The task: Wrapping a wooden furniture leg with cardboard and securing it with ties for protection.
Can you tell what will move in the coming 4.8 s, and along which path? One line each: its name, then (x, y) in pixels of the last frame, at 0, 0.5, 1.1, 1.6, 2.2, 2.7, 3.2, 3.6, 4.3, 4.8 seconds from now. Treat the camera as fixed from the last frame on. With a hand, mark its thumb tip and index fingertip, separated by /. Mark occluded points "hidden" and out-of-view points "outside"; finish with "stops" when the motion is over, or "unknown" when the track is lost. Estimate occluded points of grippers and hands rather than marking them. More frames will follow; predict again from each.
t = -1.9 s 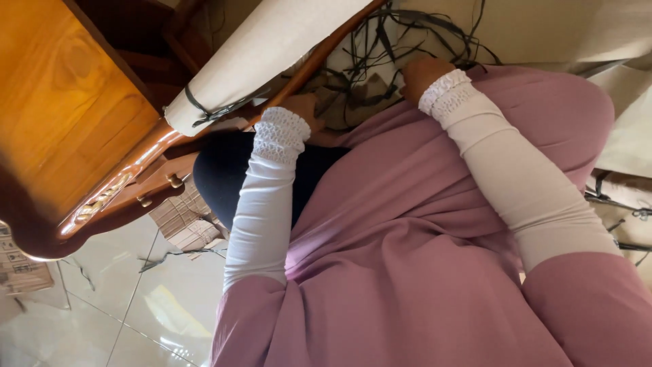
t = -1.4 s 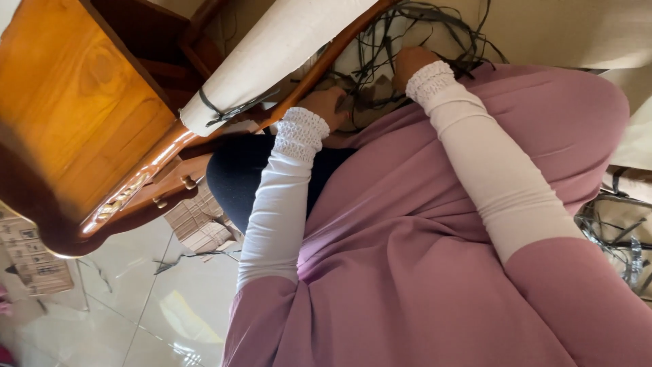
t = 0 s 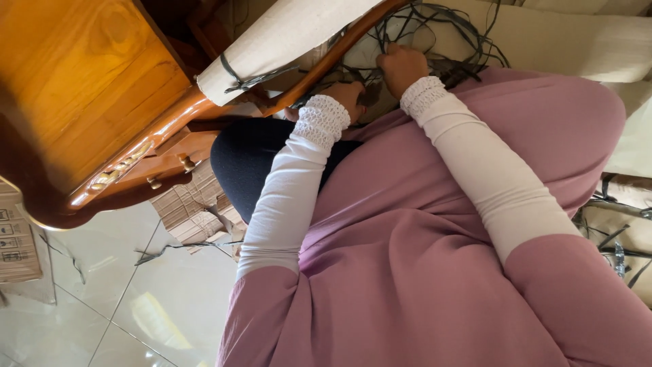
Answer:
dark gray plastic tie strip: hidden hidden (383, 55) (373, 61) outside outside outside outside outside outside
left hand: (365, 108)/(363, 92) (361, 106)/(352, 91) (365, 75)/(363, 64) (324, 69)/(328, 77) outside outside outside/(306, 19) outside outside/(310, 8) outside
right hand: (399, 71)/(388, 70) (384, 66)/(380, 62) (393, 41)/(400, 43) (422, 60)/(414, 58) (355, 22)/(355, 33) (354, 29)/(375, 64) (347, 47)/outside (341, 43)/(343, 12) (340, 46)/(362, 64) (374, 25)/(377, 46)

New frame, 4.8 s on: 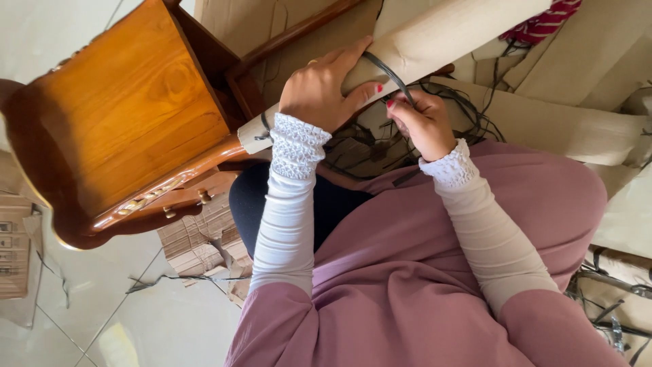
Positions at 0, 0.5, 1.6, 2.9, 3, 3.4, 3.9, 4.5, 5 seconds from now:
dark gray plastic tie strip: (385, 69) (383, 91) (380, 94) (378, 87) (374, 86) (379, 94) (377, 90) (371, 108) (376, 61)
left hand: (380, 85)/(365, 37) (368, 78)/(380, 67) (383, 99)/(383, 105) (385, 102)/(370, 116) (382, 101)/(370, 117) (378, 85)/(390, 86) (378, 81)/(376, 67) (374, 79)/(368, 69) (375, 75)/(370, 70)
right hand: (391, 104)/(392, 120) (393, 121)/(396, 140) (397, 108)/(396, 125) (376, 102)/(390, 102) (375, 103)/(391, 101) (374, 109)/(389, 100) (388, 102)/(382, 113) (372, 124)/(364, 121) (371, 102)/(369, 114)

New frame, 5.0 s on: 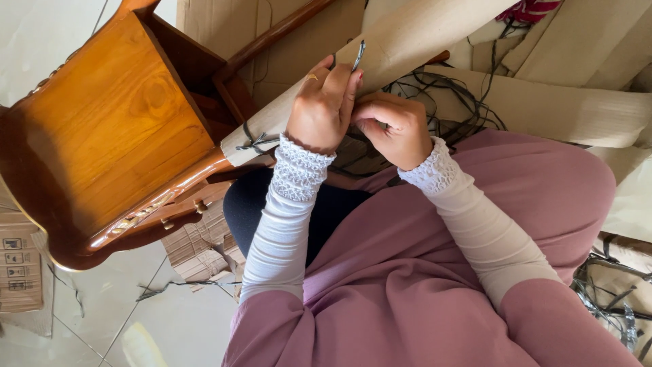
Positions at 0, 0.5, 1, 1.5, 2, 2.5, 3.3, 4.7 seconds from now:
dark gray plastic tie strip: (357, 63) (354, 69) (343, 88) (344, 88) (345, 86) (352, 99) (343, 95) (357, 93)
left hand: (357, 79)/(351, 73) (355, 82)/(350, 75) (354, 97)/(351, 98) (353, 99)/(354, 98) (354, 97)/(352, 99) (353, 90)/(353, 99) (328, 65)/(335, 92) (354, 96)/(348, 87)
right hand: (356, 107)/(354, 120) (355, 106)/(358, 110) (356, 92)/(370, 112) (370, 99)/(372, 110) (368, 100)/(372, 110) (359, 112)/(368, 102) (372, 135)/(370, 147) (387, 113)/(384, 135)

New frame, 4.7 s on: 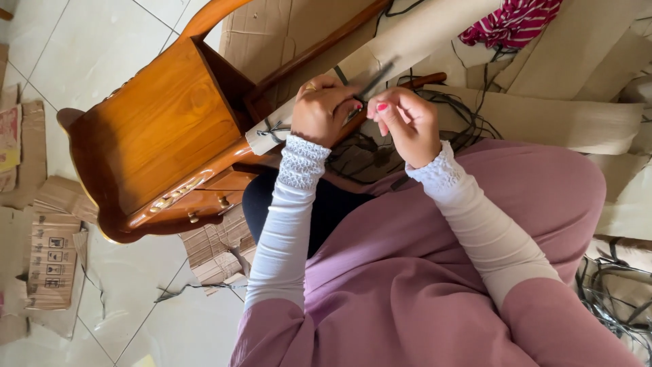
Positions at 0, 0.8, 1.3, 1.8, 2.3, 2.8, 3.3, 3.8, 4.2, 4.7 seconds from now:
dark gray plastic tie strip: (359, 92) (352, 76) (339, 71) (342, 80) (342, 79) (345, 76) (345, 75) (348, 79) (345, 90) (345, 92)
left hand: (359, 99)/(354, 92) (353, 92)/(350, 91) (349, 92)/(347, 87) (341, 98)/(343, 92) (347, 92)/(344, 92) (353, 97)/(348, 98) (351, 93)/(353, 92) (356, 95)/(356, 91) (337, 100)/(334, 115) (356, 143)/(352, 150)
right hand: (380, 99)/(379, 121) (363, 84)/(361, 82) (359, 88)/(353, 89) (363, 96)/(356, 90) (358, 96)/(357, 92) (359, 95)/(358, 104) (358, 88)/(354, 98) (359, 88)/(352, 96) (353, 96)/(354, 98) (384, 101)/(397, 98)

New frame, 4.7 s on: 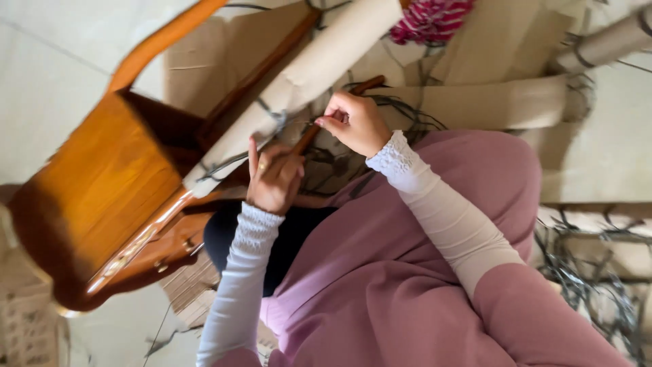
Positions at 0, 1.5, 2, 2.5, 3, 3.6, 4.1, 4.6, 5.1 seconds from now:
dark gray plastic tie strip: hidden hidden hidden (353, 147) (333, 149) (341, 167) (337, 152) (339, 174) (351, 115)
left hand: (301, 165)/(299, 173) (332, 202)/(331, 187) (332, 207)/(333, 193) (346, 191)/(336, 172) (340, 157)/(331, 145) (338, 162)/(335, 156) (336, 164)/(329, 157) (343, 166)/(342, 163) (312, 114)/(313, 111)
right hand: (319, 120)/(330, 115) (382, 117)/(379, 110) (369, 126)/(372, 114) (354, 141)/(358, 140) (350, 176)/(354, 166) (344, 158)/(330, 139) (344, 137)/(342, 140) (339, 176)/(329, 152) (391, 117)/(391, 128)

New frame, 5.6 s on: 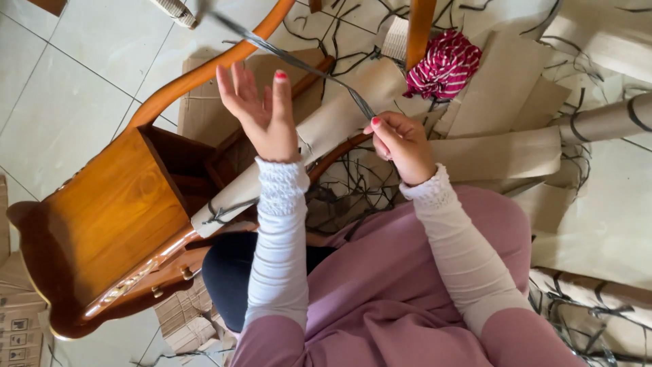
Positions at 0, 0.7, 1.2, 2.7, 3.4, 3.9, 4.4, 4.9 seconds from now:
dark gray plastic tie strip: (341, 85) (360, 89) (362, 100) (366, 116) (377, 89) (377, 90) (380, 108) (375, 108)
left hand: (285, 79)/(217, 68) (393, 96)/(352, 101) (381, 110)/(364, 102) (372, 113)/(381, 110) (377, 94)/(374, 114) (368, 108)/(369, 88) (381, 116)/(382, 95) (370, 86)/(375, 88)
right hand: (374, 121)/(366, 135) (374, 110)/(375, 129) (373, 128)/(372, 140) (375, 100)/(377, 114) (384, 103)/(386, 104) (378, 106)/(379, 100) (385, 109)/(382, 115) (380, 113)/(386, 116)

